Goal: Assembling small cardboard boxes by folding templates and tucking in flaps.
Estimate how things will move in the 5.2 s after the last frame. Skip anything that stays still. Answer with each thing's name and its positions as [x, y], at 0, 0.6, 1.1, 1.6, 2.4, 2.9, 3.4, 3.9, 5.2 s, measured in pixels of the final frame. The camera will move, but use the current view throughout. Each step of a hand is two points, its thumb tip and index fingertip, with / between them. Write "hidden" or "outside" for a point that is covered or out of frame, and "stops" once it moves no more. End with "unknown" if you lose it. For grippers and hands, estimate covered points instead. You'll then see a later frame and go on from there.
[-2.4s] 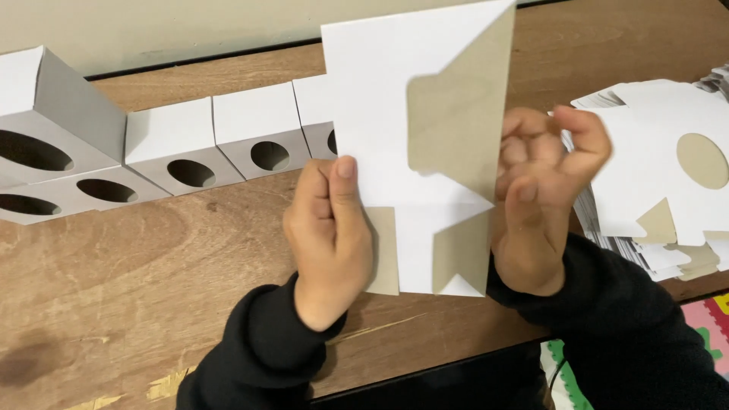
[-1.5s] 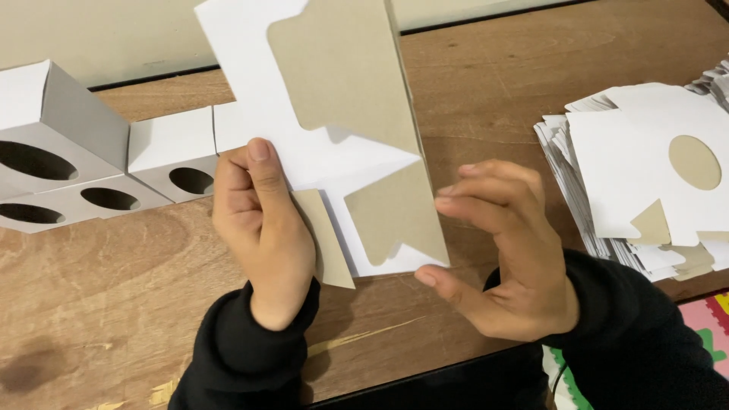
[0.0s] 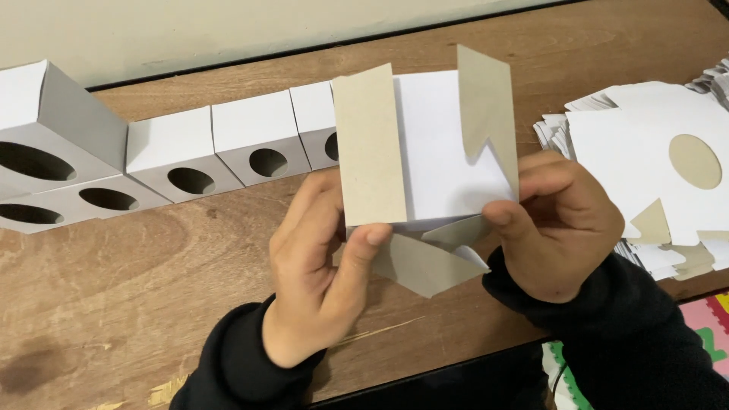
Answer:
white cardboard box template with oval window: [424, 171] [422, 177] [435, 168] [446, 164] [415, 188] [421, 208] [440, 212] [446, 229] [468, 223]
left hand: [376, 227]/[380, 195] [386, 261]/[360, 232] [368, 242]/[375, 235] [388, 248]/[385, 220] [390, 226]/[359, 166] [396, 224]/[374, 200] [427, 251]/[374, 225] [424, 260]/[407, 233] [442, 284]/[413, 238]
right hand: [492, 201]/[511, 195] [456, 296]/[506, 214] [460, 253]/[516, 219] [490, 239]/[528, 200] [449, 217]/[475, 148] [442, 236]/[486, 175] [464, 221]/[466, 192] [459, 231]/[459, 230] [469, 235]/[468, 218]

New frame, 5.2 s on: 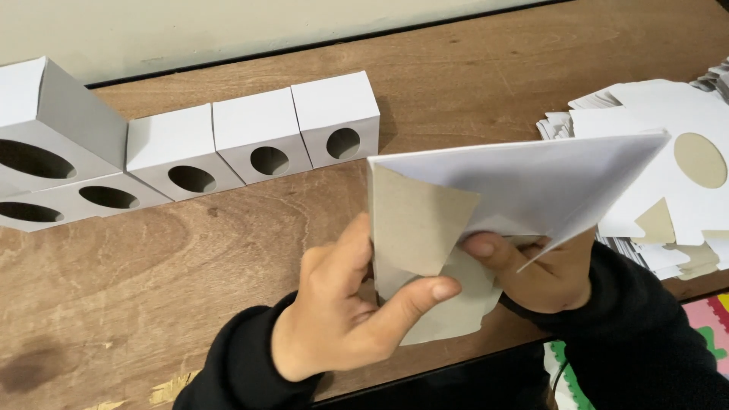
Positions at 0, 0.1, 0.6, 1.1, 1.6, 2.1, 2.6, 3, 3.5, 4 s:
white cardboard box template with oval window: [473, 222] [483, 217] [478, 234] [480, 218] [485, 195] [471, 178] [463, 183] [450, 172] [361, 165] [411, 181]
left hand: [447, 284]/[417, 237] [449, 303]/[420, 229] [412, 249]/[410, 253] [418, 238]/[378, 217] [435, 254]/[365, 199] [455, 275]/[356, 167] [356, 344]/[359, 162] [345, 272]/[349, 157] [292, 267]/[258, 143] [333, 269]/[278, 160]
right hand: [473, 234]/[472, 217] [480, 232]/[484, 197] [461, 230]/[452, 205] [473, 227]/[481, 186] [488, 213]/[478, 191] [482, 227]/[448, 207] [502, 214]/[461, 206] [480, 223]/[441, 206] [441, 214]/[463, 144] [494, 222]/[496, 205]

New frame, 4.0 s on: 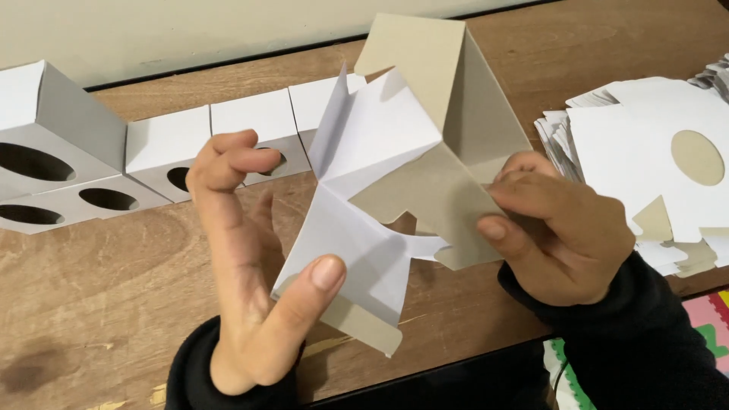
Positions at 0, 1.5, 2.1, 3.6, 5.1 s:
white cardboard box template with oval window: [404, 182] [407, 300] [396, 305] [403, 300] [450, 340]
left hand: [325, 270]/[271, 162] [402, 288]/[419, 262] [415, 302]/[409, 276] [401, 292]/[379, 300] outside/[396, 383]
right hand: [489, 222]/[491, 205] [442, 284]/[455, 260] [443, 284]/[431, 256] [473, 273]/[504, 253] [537, 358]/[478, 281]

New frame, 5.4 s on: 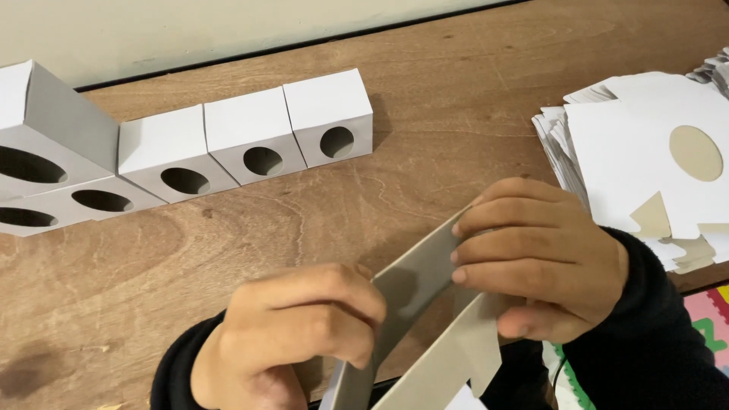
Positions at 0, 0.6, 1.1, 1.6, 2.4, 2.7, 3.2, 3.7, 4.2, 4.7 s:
white cardboard box template with oval window: [421, 325] [409, 290] [420, 254] [412, 248] [412, 253] [410, 250] [417, 272] [420, 263] [426, 270] [428, 284]
left hand: [277, 392]/[357, 366] outside/[328, 283] [417, 352]/[351, 266] [407, 311]/[351, 264] [410, 323]/[365, 258] [407, 334]/[360, 261] [397, 318]/[375, 264] [412, 299]/[398, 274] [423, 281]/[399, 294] [444, 307]/[420, 314]
right hand: [514, 328]/[462, 278] [522, 298]/[493, 300] [535, 220]/[601, 191] [457, 285]/[462, 218] [471, 281]/[462, 225] [463, 287]/[462, 225] [479, 288]/[465, 264] [467, 282]/[468, 267] [467, 264]/[452, 272] [446, 300]/[451, 295]

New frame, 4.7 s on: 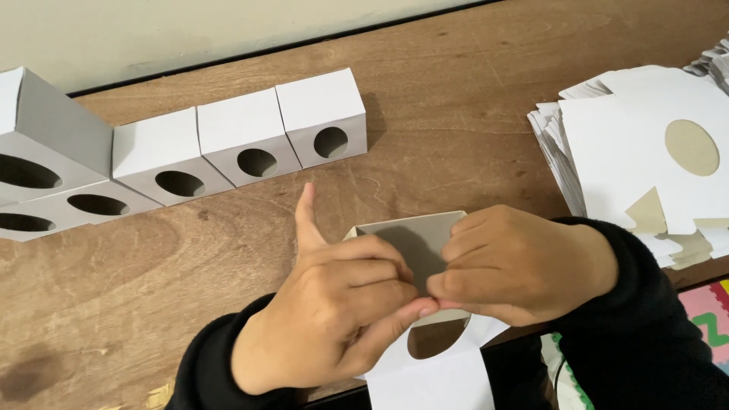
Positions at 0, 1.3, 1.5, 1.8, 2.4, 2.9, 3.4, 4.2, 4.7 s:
white cardboard box template with oval window: [419, 285] [397, 267] [405, 262] [397, 262] [384, 264] [396, 261] [392, 248] [414, 243] [422, 232]
left hand: [433, 308]/[410, 315] [416, 296]/[388, 325] [426, 327]/[372, 317] [420, 332]/[364, 337] [415, 355]/[380, 340] [417, 324]/[372, 348] [415, 303]/[382, 323] [434, 339]/[410, 316] [445, 300]/[453, 276]
right hand: [437, 301]/[443, 295] [425, 313]/[471, 295] [432, 325]/[482, 304] [439, 326]/[493, 303] [431, 315]/[493, 307] [458, 327]/[491, 304] [436, 305]/[446, 285] [458, 301]/[460, 290] [439, 304]/[459, 298]

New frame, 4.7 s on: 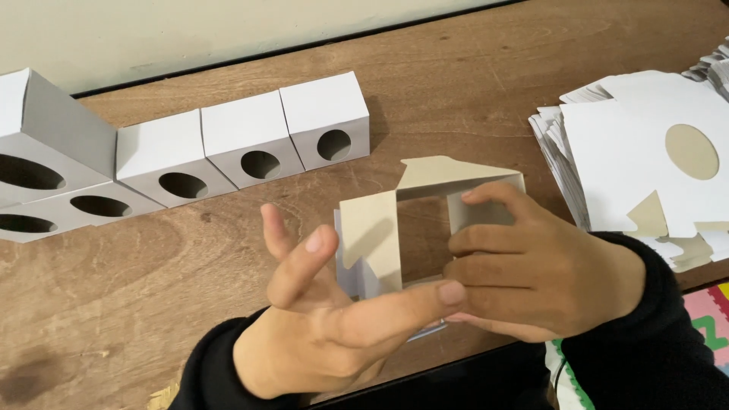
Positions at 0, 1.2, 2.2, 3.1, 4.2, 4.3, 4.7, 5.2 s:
white cardboard box template with oval window: [427, 233] [410, 212] [380, 275] [375, 270] [359, 213] [369, 224] [383, 198] [388, 226]
left hand: [450, 300]/[458, 276] [354, 343]/[333, 345] [432, 340]/[390, 336] [381, 332]/[362, 331] [333, 224]/[285, 134] [340, 224]/[297, 135] [358, 225]/[337, 144] [341, 266]/[373, 165]
right hand: [443, 305]/[463, 299] [438, 263]/[437, 270] [429, 316]/[424, 325] [447, 337]/[460, 291] [412, 282]/[424, 230] [417, 261]/[424, 218] [440, 229]/[453, 157] [450, 235]/[449, 157]

